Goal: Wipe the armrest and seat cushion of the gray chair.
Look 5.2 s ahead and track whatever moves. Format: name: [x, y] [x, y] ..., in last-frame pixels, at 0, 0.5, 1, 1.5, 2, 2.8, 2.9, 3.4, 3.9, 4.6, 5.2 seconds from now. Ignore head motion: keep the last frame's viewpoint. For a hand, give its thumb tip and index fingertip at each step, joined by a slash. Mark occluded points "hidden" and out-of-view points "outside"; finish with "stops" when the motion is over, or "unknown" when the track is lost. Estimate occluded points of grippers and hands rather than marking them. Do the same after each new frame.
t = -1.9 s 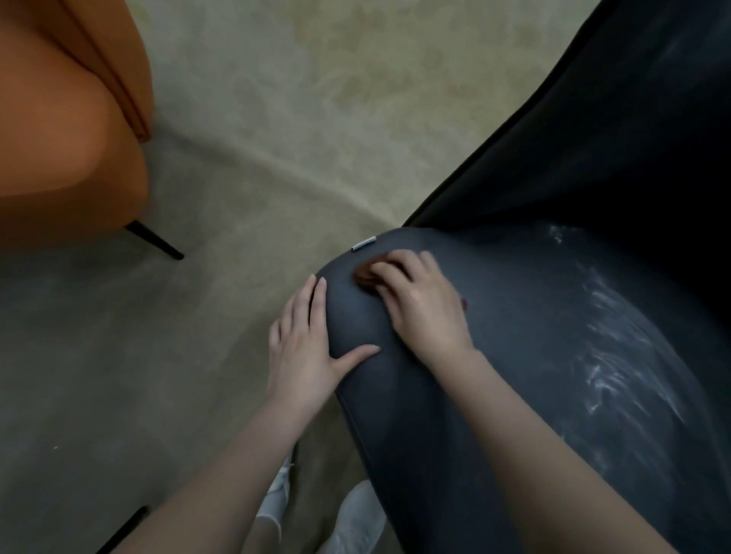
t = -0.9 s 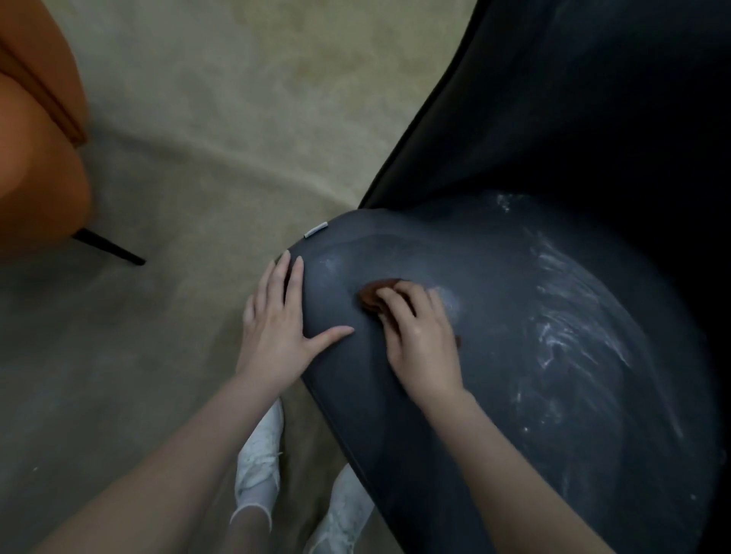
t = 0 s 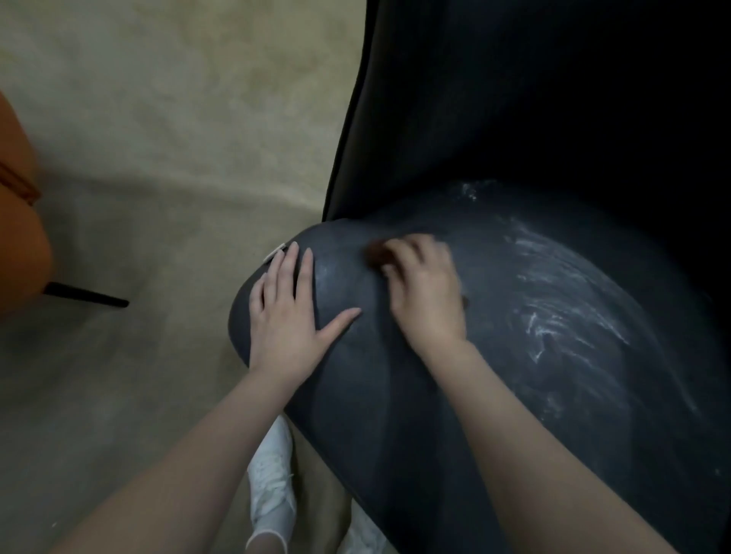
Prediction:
brown cleaning cloth: [380, 254] [401, 234] [417, 257] [437, 250] [471, 229] [440, 225] [464, 210] [468, 190] [466, 203] [440, 220] [472, 262]
left hand: [354, 302]/[302, 254] [355, 303]/[303, 255] [355, 306]/[303, 246] [358, 300]/[313, 243] [422, 273]/[385, 226] [428, 269]/[389, 226] [427, 269]/[389, 226] [432, 268]/[392, 226] [430, 268]/[391, 228] [429, 270]/[391, 229] [446, 236]/[423, 204]
right hand: [391, 266]/[390, 243] [410, 245]/[413, 225] [425, 271]/[431, 250] [447, 265]/[452, 245] [483, 243]/[485, 221] [456, 239]/[453, 216] [480, 226]/[481, 202] [464, 194]/[460, 176] [456, 204]/[454, 187] [441, 219]/[436, 206] [481, 268]/[473, 253]

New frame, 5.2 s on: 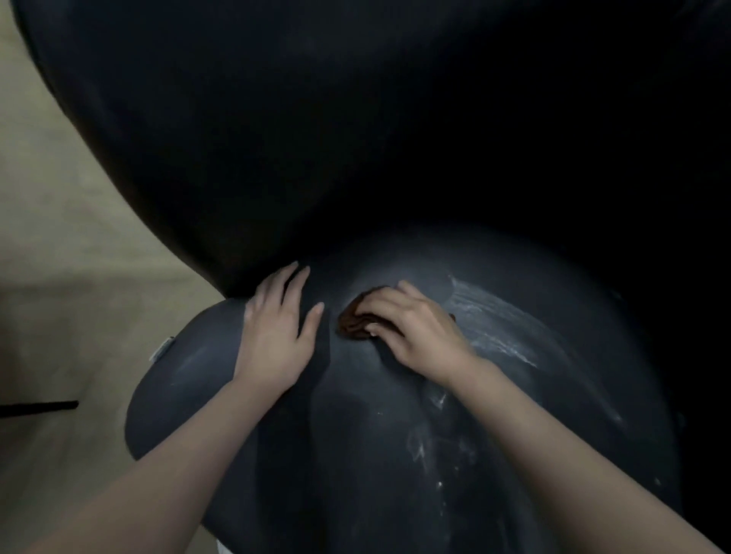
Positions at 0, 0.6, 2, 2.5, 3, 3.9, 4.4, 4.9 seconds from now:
brown cleaning cloth: [359, 319] [501, 239] [431, 238] [525, 251] [523, 247] [489, 259] [549, 252] [582, 257]
left hand: [321, 302]/[305, 268] [375, 278]/[354, 243] [381, 278]/[355, 241] [416, 266]/[404, 225] [422, 272]/[406, 235] [425, 267]/[407, 234] [467, 265]/[461, 226] [467, 261]/[461, 229]
right hand: [368, 322]/[358, 309] [495, 232]/[514, 214] [433, 242]/[434, 222] [524, 237]/[533, 228] [518, 230]/[526, 221] [483, 263]/[485, 248] [546, 248]/[554, 238] [585, 248]/[597, 246]

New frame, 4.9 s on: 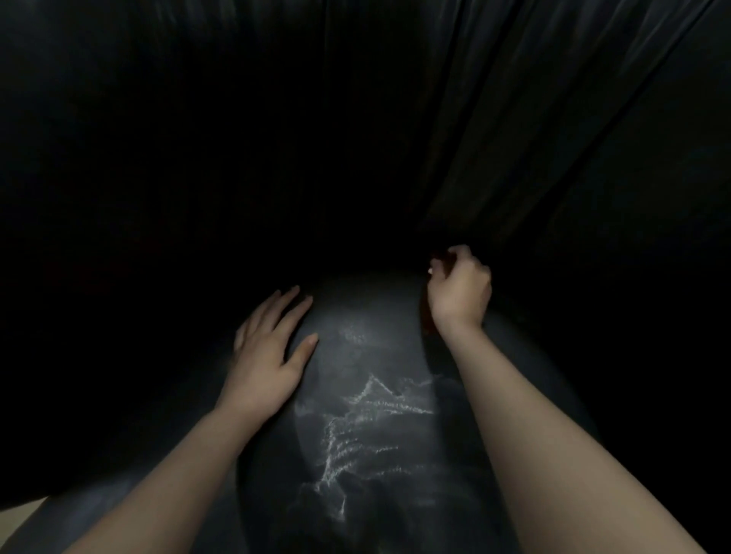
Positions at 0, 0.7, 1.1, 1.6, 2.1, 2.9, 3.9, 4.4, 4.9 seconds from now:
brown cleaning cloth: [443, 267] [386, 301] [377, 342] [322, 368] [313, 432] outside outside outside outside
left hand: [314, 334]/[309, 291] [254, 384]/[248, 341] [237, 474]/[219, 419] [217, 475]/[195, 427] outside/[171, 505] outside outside outside outside
right hand: [441, 259]/[452, 250] [379, 303]/[381, 284] [377, 350]/[374, 329] [324, 376]/[318, 354] [318, 441]/[311, 415] outside outside outside outside

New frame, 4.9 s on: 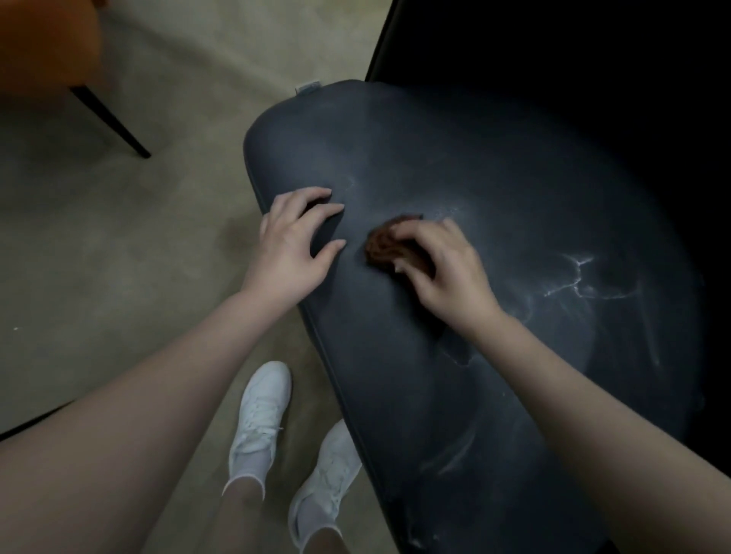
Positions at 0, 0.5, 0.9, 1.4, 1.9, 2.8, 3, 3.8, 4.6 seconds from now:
brown cleaning cloth: [397, 248] [406, 285] [453, 304] [454, 336] [477, 343] [578, 316] [521, 296] [627, 317] [552, 265]
left hand: [342, 240]/[335, 211] [346, 248]/[338, 214] [361, 288]/[356, 246] [362, 310]/[356, 262] [384, 320]/[380, 272] [464, 272]/[465, 228] [461, 275]/[461, 232] [491, 258]/[492, 219] [504, 251]/[508, 214]
right hand: [399, 262]/[397, 240] [408, 301]/[409, 277] [453, 312]/[457, 293] [456, 347]/[459, 326] [478, 354]/[485, 334] [575, 317]/[586, 305] [516, 301]/[525, 289] [623, 318]/[636, 309] [551, 279]/[559, 260]

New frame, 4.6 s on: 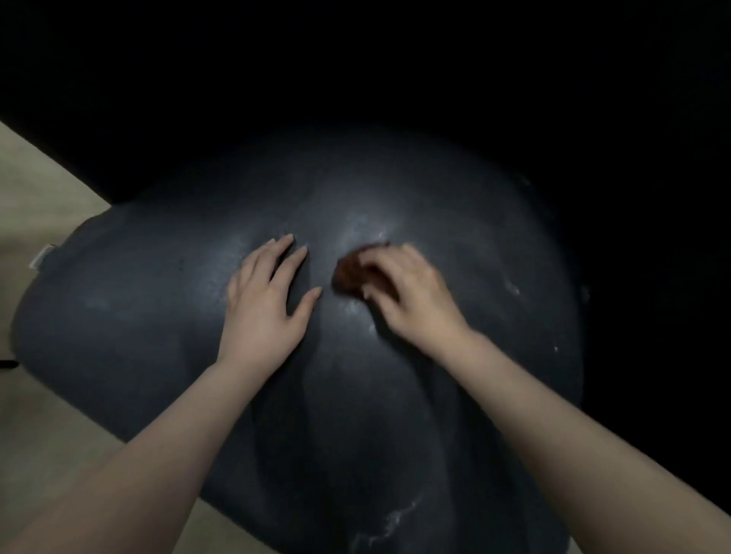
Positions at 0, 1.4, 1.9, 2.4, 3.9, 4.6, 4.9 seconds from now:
brown cleaning cloth: [363, 274] [486, 274] [535, 269] [552, 252] [527, 176] [539, 181] [491, 166]
left hand: [315, 289]/[300, 250] [383, 269]/[375, 233] [399, 258]/[393, 222] [419, 236]/[408, 208] [410, 206]/[404, 183] [401, 205]/[395, 181] [400, 211]/[393, 187]
right hand: [370, 287]/[366, 265] [484, 280]/[491, 265] [531, 272]/[543, 262] [551, 251]/[563, 246] [524, 169]/[540, 165] [540, 182]/[559, 180] [493, 175]/[502, 153]

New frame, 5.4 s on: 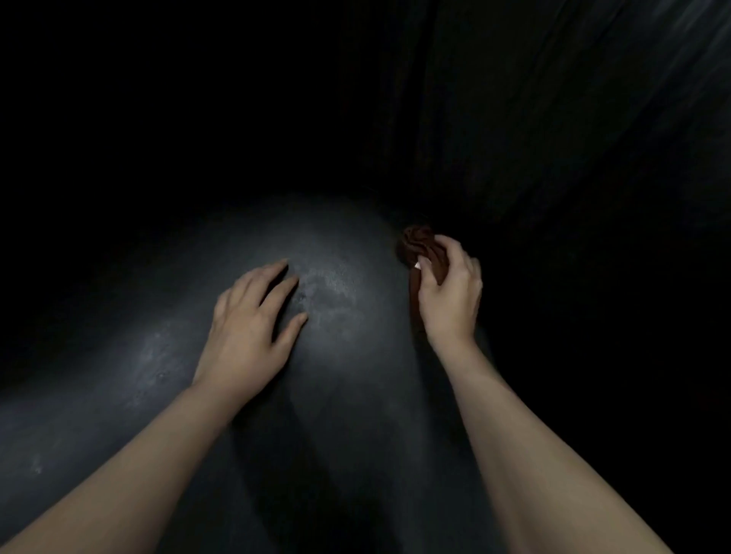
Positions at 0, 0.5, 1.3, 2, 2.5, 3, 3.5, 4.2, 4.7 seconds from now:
brown cleaning cloth: [424, 254] [434, 294] [390, 393] [515, 464] [483, 424] [507, 359] [486, 302] [488, 313] [415, 251]
left hand: [304, 313]/[292, 279] [305, 319]/[292, 281] [328, 384]/[316, 333] [360, 365]/[361, 322] [363, 348]/[369, 309] [359, 333]/[369, 294] [353, 332]/[362, 291] [352, 329]/[359, 290] [336, 321]/[340, 284]
right hand: [424, 264]/[435, 238] [436, 308]/[446, 283] [402, 415]/[402, 380] [510, 472]/[538, 473] [481, 426]/[510, 417] [506, 355]/[523, 375] [487, 296]/[508, 303] [485, 308]/[507, 306] [407, 262]/[415, 242]

